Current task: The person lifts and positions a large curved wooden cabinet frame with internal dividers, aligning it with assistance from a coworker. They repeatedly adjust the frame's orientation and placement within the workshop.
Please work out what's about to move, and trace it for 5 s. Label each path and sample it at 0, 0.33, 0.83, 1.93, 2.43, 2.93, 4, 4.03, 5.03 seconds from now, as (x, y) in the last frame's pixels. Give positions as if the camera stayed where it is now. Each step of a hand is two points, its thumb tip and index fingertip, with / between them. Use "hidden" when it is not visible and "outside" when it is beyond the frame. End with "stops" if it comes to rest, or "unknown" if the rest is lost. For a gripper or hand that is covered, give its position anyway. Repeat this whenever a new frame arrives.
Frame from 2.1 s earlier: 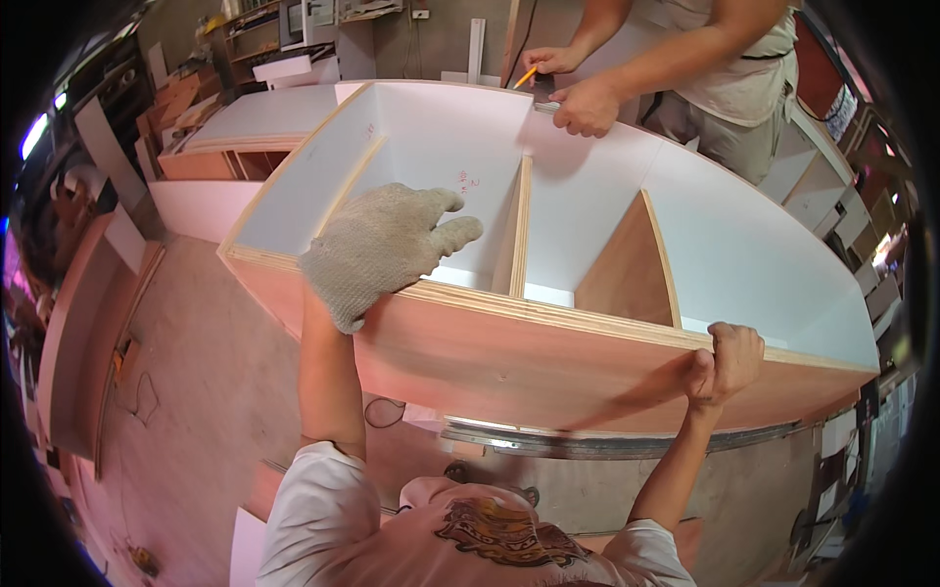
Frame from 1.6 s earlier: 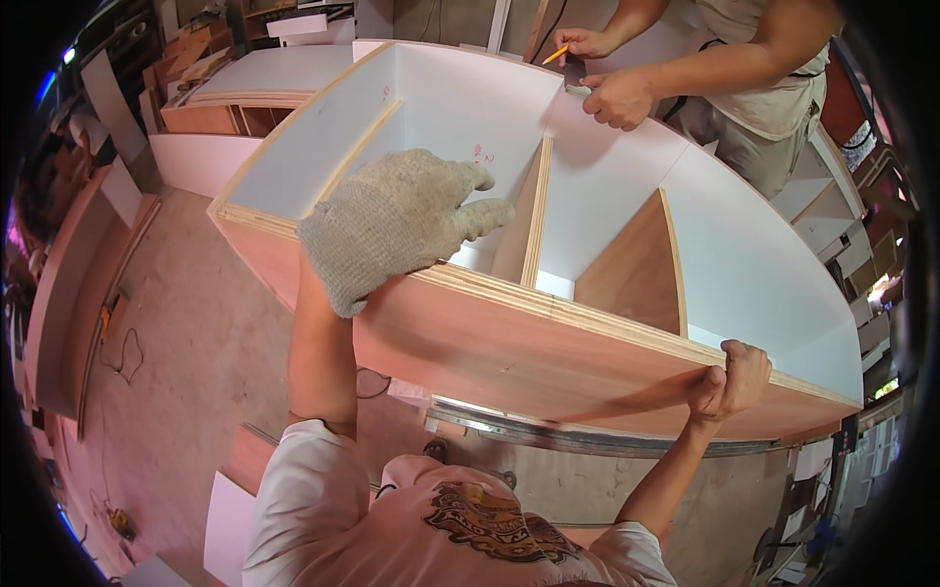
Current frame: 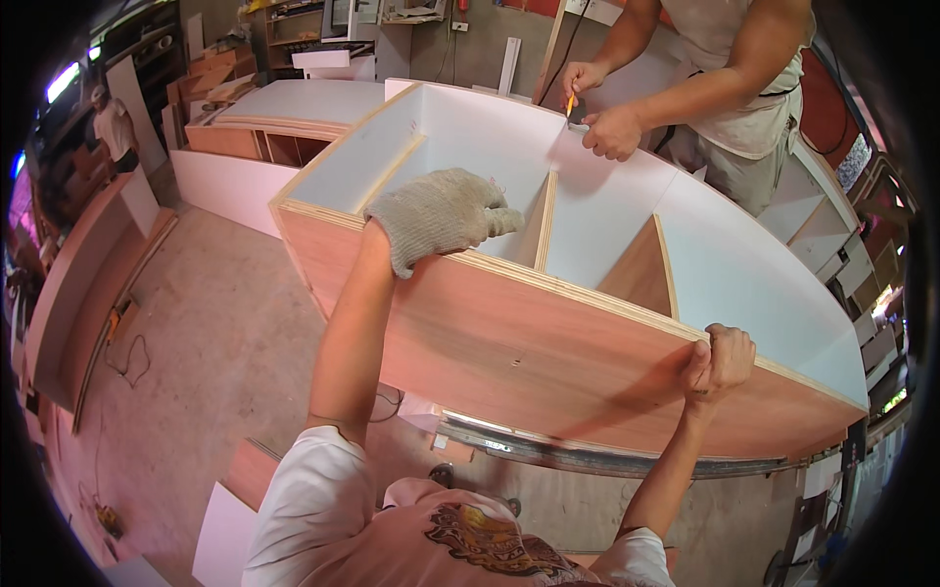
large plywood cabinet frame with white interior and dividers: (551, 271) (556, 268) (550, 262) (572, 268) (611, 286) (625, 288) stops
left hand: (523, 224)/(503, 215) (526, 221)/(505, 211) (503, 215)/(499, 211) (512, 224)/(502, 209) (514, 211)/(491, 204) stops
right hand: (701, 336)/(712, 330) (698, 330)/(709, 325) (700, 329)/(709, 324) (699, 330)/(710, 325) (692, 326)/(706, 330) stops

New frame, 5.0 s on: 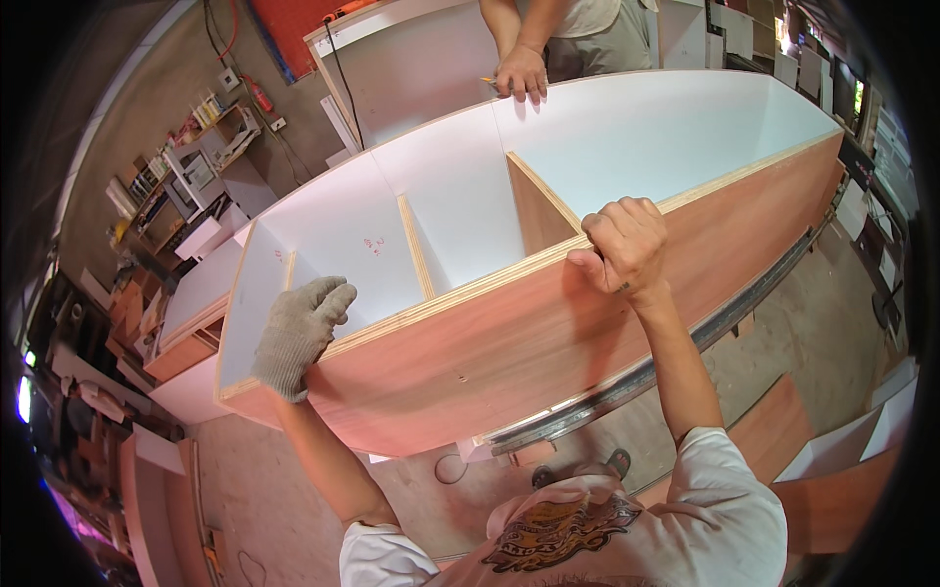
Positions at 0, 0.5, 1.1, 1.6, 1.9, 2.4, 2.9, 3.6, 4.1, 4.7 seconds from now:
large plywood cabinet frame with white interior and dividers: (492, 264) (494, 263) (490, 267) (484, 268) (488, 269) (487, 268) (491, 265) (482, 272) (503, 235) (557, 193)
left hand: (348, 288)/(343, 290) (349, 289)/(342, 291) (348, 288)/(343, 290) (348, 287)/(346, 290) (349, 288)/(346, 290) (349, 288)/(346, 289) (350, 287)/(346, 288) (346, 288)/(344, 291) (336, 286)/(327, 285) (330, 289)/(318, 302)

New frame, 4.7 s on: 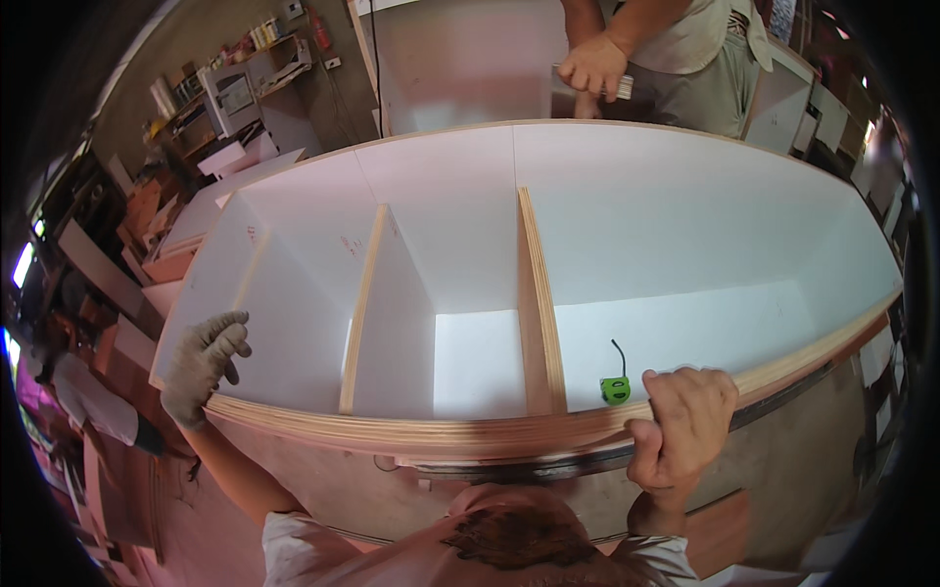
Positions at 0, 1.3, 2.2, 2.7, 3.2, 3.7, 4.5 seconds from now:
large plywood cabinet frame with white interior and dividers: (514, 308) (401, 291) (370, 344) (376, 335) (375, 327) (402, 340) (424, 322)
left hand: (242, 325)/(243, 322) (233, 324)/(234, 320) (234, 315)/(234, 304) (233, 319)/(235, 309) (236, 317)/(237, 309) (229, 320)/(231, 310) (224, 323)/(227, 313)
right hand: (624, 434)/(648, 387) (660, 456)/(671, 395) (677, 416)/(680, 375) (674, 416)/(675, 371) (673, 419)/(676, 371) (669, 429)/(674, 369) (664, 429)/(661, 375)

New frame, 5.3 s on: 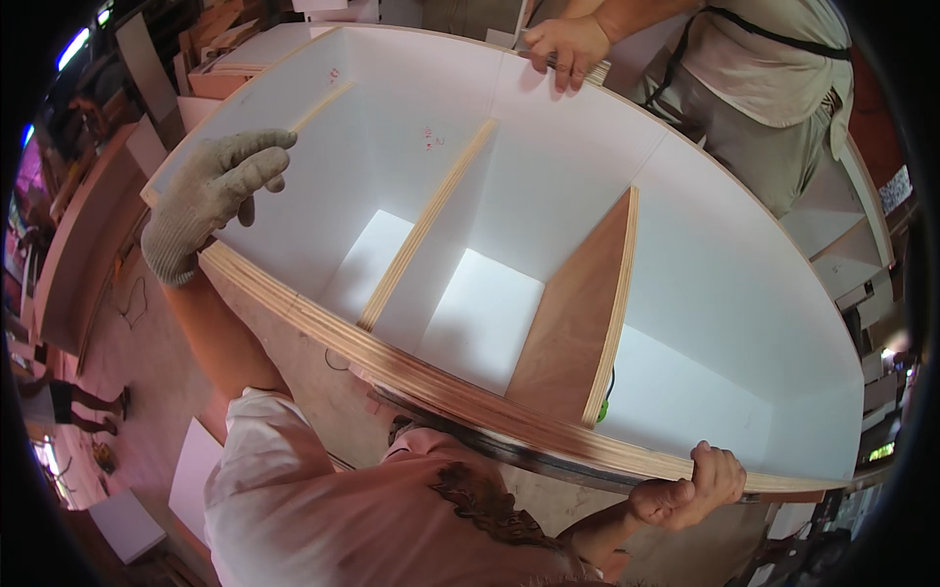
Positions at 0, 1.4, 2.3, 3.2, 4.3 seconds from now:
large plywood cabinet frame with white interior and dividers: (507, 279) (510, 274) (449, 266) (398, 233) (389, 331)
left hand: (280, 152)/(286, 141) (278, 155)/(282, 144) (284, 148)/(285, 138) (201, 218)/(225, 172) (133, 272)/(160, 202)
right hand: (690, 488)/(707, 442) (684, 494)/(705, 443) (690, 492)/(713, 442) (742, 474)/(742, 454) (744, 521)/(748, 500)

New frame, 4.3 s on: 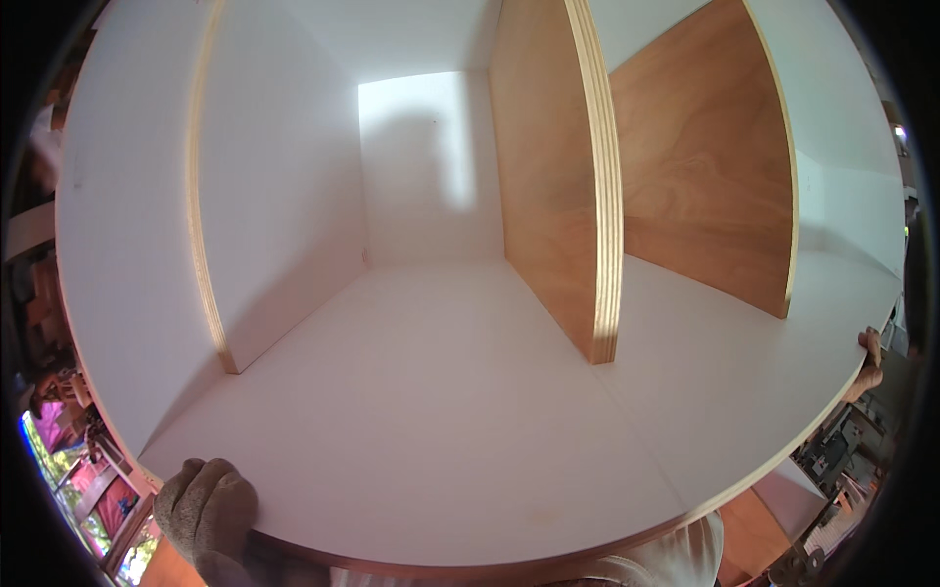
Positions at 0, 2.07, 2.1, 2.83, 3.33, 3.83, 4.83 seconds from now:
large plywood cabinet frame with white interior and dividers: (587, 279) (597, 307) (597, 305) (601, 325) (592, 231) (662, 232) (810, 273)
left hand: outside/(258, 581) outside/(143, 553) outside/(145, 556) outside/(146, 540) (109, 509)/(97, 407) (150, 432)/(119, 354) (781, 437)/(790, 382)
right hand: (867, 370)/(865, 343) (874, 404)/(890, 349) (878, 401)/(894, 345) (859, 417)/(888, 384) unknown

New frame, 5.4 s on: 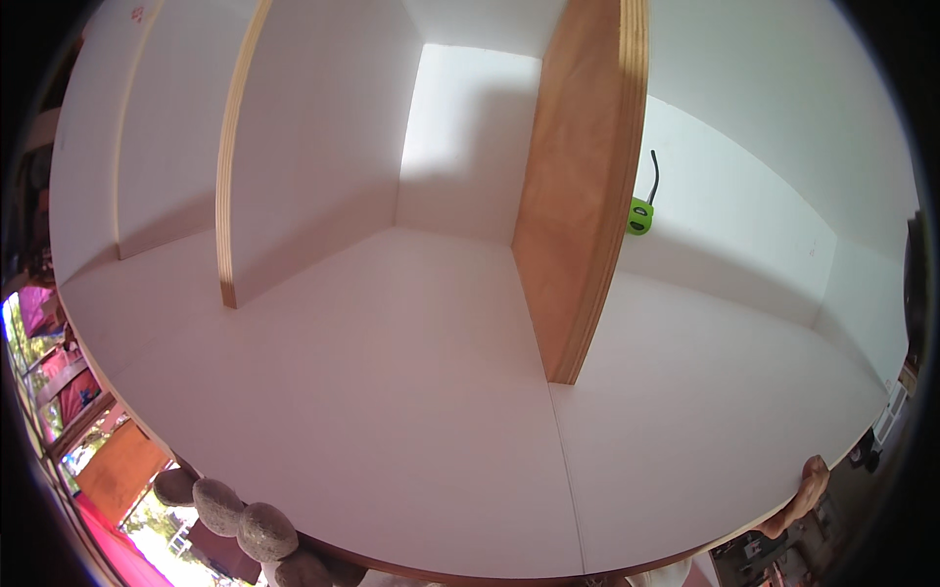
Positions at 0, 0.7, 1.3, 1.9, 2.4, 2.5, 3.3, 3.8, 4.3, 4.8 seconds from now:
large plywood cabinet frame with white interior and dividers: (507, 279) (821, 267) (773, 291) (568, 148) (832, 315) (874, 381) (787, 425) (761, 468) (785, 408) (786, 388)
left hand: (227, 499)/(196, 421) (338, 545)/(287, 500) (329, 532)/(308, 500) (336, 525)/(329, 504) (307, 526)/(283, 520) (314, 517)/(285, 520) (203, 534)/(209, 424) (202, 406)/(207, 379) (181, 457)/(155, 410) (138, 401)/(163, 353)
right hand: (744, 523)/(799, 501) (755, 504)/(782, 459) (761, 497)/(793, 454) (739, 499)/(798, 463) (757, 515)/(784, 456) (762, 518)/(785, 467) (798, 470)/(784, 462) (779, 467)/(793, 465) (757, 470)/(787, 447) (759, 478)/(782, 467)

